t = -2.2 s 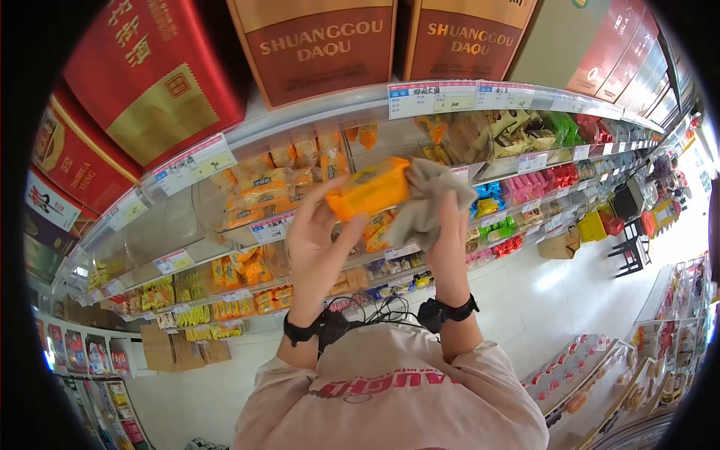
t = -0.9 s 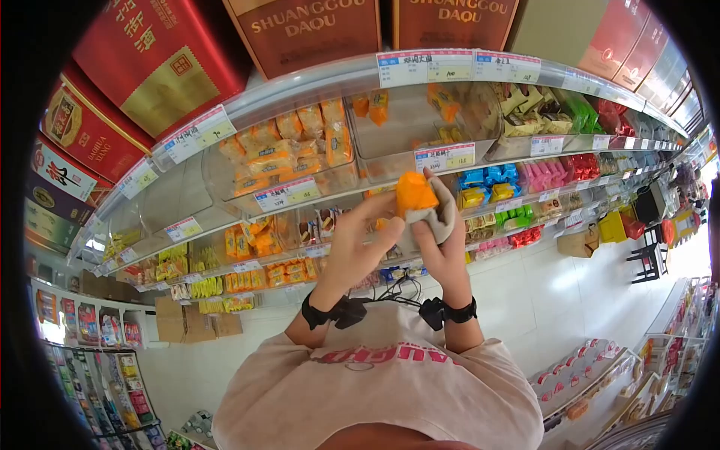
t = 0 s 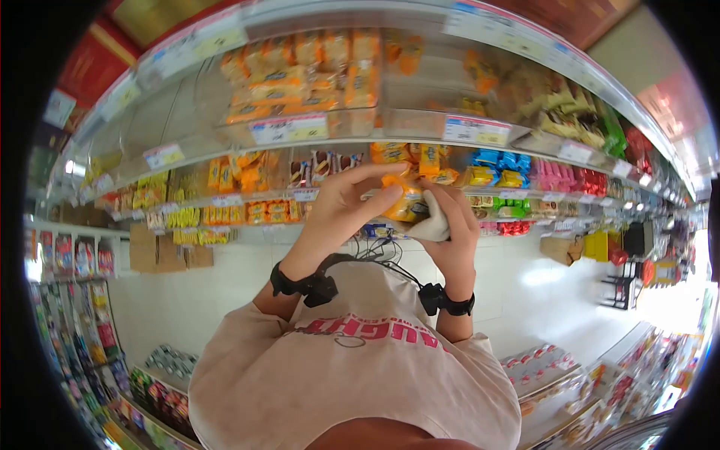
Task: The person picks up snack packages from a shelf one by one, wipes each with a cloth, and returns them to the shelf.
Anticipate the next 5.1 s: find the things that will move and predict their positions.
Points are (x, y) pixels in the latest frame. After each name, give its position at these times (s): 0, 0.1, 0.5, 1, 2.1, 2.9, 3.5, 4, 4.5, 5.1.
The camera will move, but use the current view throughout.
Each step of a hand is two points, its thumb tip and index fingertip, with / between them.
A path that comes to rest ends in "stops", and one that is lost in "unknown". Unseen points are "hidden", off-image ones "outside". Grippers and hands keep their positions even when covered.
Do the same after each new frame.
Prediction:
grey cloth: (431, 222) (421, 216) (338, 230) (275, 205) (285, 212) (492, 70) (429, 49) (441, 50) (477, 79) (486, 100)
orange snack package: (403, 198) (391, 199) (298, 206) (247, 208) (223, 168) hidden hidden hidden hidden hidden
left hand: (395, 193)/(401, 168) (367, 191)/(377, 168) (275, 202)/(280, 188) (233, 204)/(236, 199) (230, 163)/(221, 161) (461, 92)/(463, 79) (472, 101)/(451, 77) (471, 104)/(461, 93) (466, 104)/(451, 96) (455, 92)/(442, 79)
right hand: (410, 222)/(428, 182) (396, 224)/(415, 180) (323, 223)/(329, 208) (263, 207)/(274, 208) (275, 212)/(285, 198) (483, 80)/(490, 54) (422, 39)/(428, 20) (437, 47)/(440, 30) (456, 63)/(458, 50) (466, 90)/(469, 85)

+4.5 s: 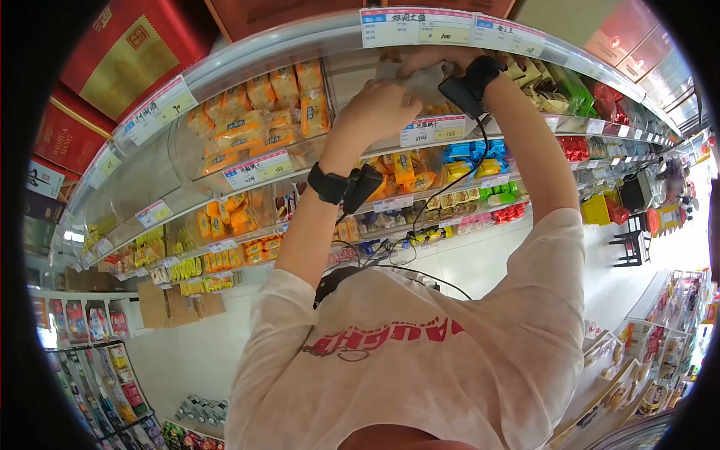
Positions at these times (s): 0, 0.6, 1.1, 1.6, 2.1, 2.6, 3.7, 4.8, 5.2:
grey cloth: (425, 79) (437, 97) (437, 88) (506, 143) (437, 159) (341, 204) (307, 221) (461, 185) (375, 211)
orange snack package: hidden hidden hidden (431, 96) (406, 187) (284, 210) (255, 227) (400, 190) (359, 223)
left hand: (415, 107)/(402, 102) (403, 98)/(389, 88) (407, 104)/(398, 103) (420, 113)/(417, 62) (399, 210)/(395, 140) (293, 233)/(268, 192) (283, 242)/(241, 190) (378, 206)/(362, 161) (376, 235)/(371, 204)
right hand: (400, 69)/(402, 56) (414, 93)/(418, 86) (426, 107)/(432, 64) (524, 138)/(523, 120) (427, 167)/(420, 155) (336, 213)/(338, 153) (293, 224)/(293, 193) (454, 190)/(452, 169) (375, 218)/(376, 176)

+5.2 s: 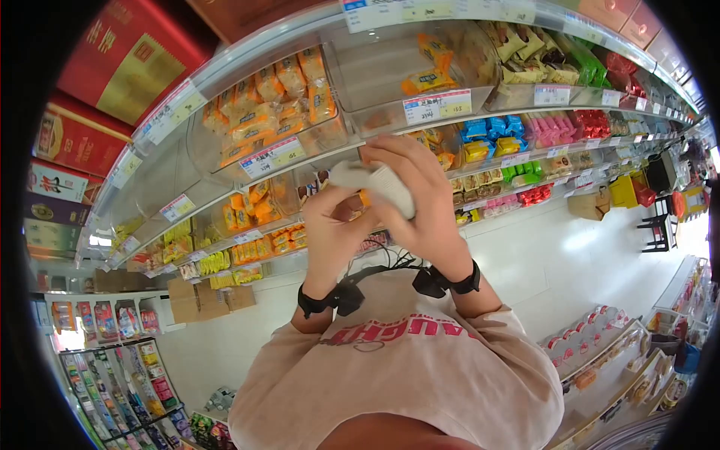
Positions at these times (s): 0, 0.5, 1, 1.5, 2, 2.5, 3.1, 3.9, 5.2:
grey cloth: (377, 184) (353, 217) (262, 226) (273, 203) (273, 201) (282, 215) (449, 150) (426, 57) (467, 140)
orange snack package: (362, 198) (300, 226) (241, 237) (236, 220) (251, 202) (254, 198) hidden hidden hidden
orange snack package: (428, 81) (428, 81) (428, 81) (428, 81) (428, 81) (428, 81) (428, 81) hidden (428, 153)
left hand: (385, 212)/(378, 181) (288, 227)/(291, 199) (225, 235)/(238, 227) (236, 219)/(231, 214) (263, 206)/(253, 202) (271, 206)/(263, 204) (326, 202)/(328, 197) (425, 74)/(412, 70) (434, 183)/(432, 140)
right hand: (378, 192)/(375, 151) (331, 243)/(339, 207) (256, 238)/(269, 234) (264, 206)/(273, 212) (263, 208)/(274, 203) (273, 219)/(281, 211) (437, 160)/(439, 143) (428, 59)/(435, 60) (461, 146)/(462, 130)

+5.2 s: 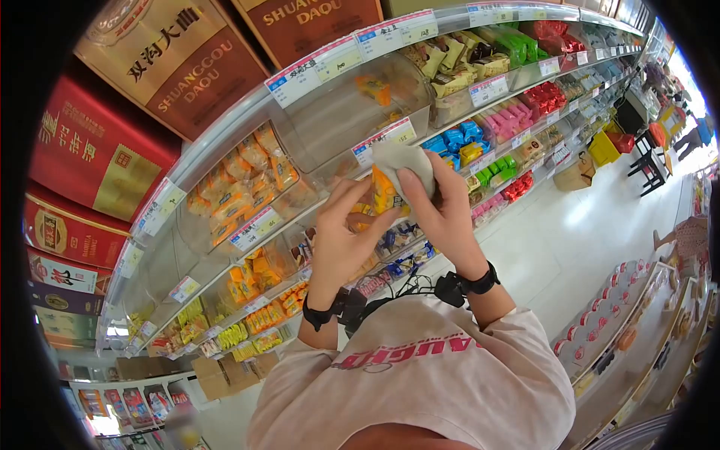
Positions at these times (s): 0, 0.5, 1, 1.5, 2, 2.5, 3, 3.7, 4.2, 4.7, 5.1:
grey cloth: (406, 168) (384, 167) (371, 187) (390, 178) (385, 200) (389, 206) (391, 180) (412, 175) (409, 187) (286, 280) (249, 297)
orange snack package: (382, 189) (365, 181) (351, 171) (348, 193) (347, 201) (345, 196) (363, 185) (393, 205) (381, 212) (278, 282) (239, 293)
left hand: (393, 214)/(379, 177) (375, 210)/(352, 173) (367, 210)/(342, 176) (331, 199)/(326, 175) (331, 203)/(321, 170) (322, 201)/(323, 170) (371, 205)/(350, 177) (388, 211)/(382, 183) (379, 220)/(366, 191) (258, 290)/(252, 270) (230, 306)/(234, 295)
right hand: (401, 175)/(400, 160) (381, 177)/(374, 158) (375, 196)/(364, 166) (394, 184)/(382, 153) (367, 210)/(362, 194) (375, 210)/(371, 177) (380, 192)/(372, 172) (406, 166)/(384, 160) (400, 186)/(390, 172) (283, 294)/(282, 279) (248, 309)/(247, 294)

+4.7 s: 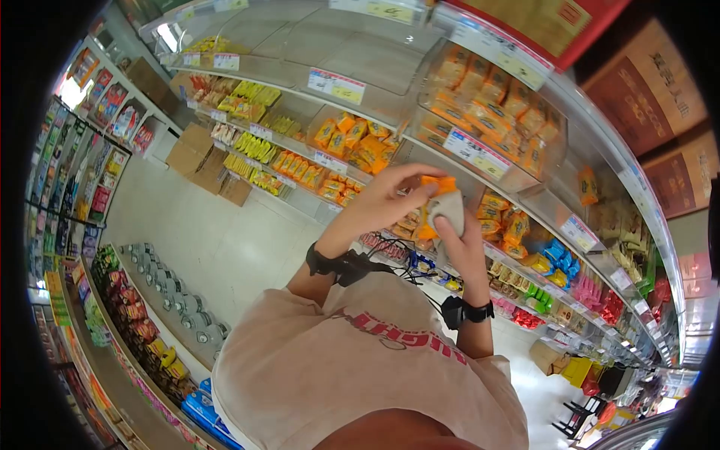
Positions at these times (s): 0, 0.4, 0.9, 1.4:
grey cloth: (447, 213) (370, 167) (368, 139) (404, 185)
orange snack package: (433, 202) (353, 148) (346, 137) (346, 134)
left hand: (435, 195)/(445, 174) (342, 148)/(349, 143) (350, 143)/(343, 130) (352, 143)/(352, 134)
right hand: (435, 220)/(437, 205) (358, 174)/(367, 160) (357, 140)/(364, 140) (399, 187)/(400, 182)

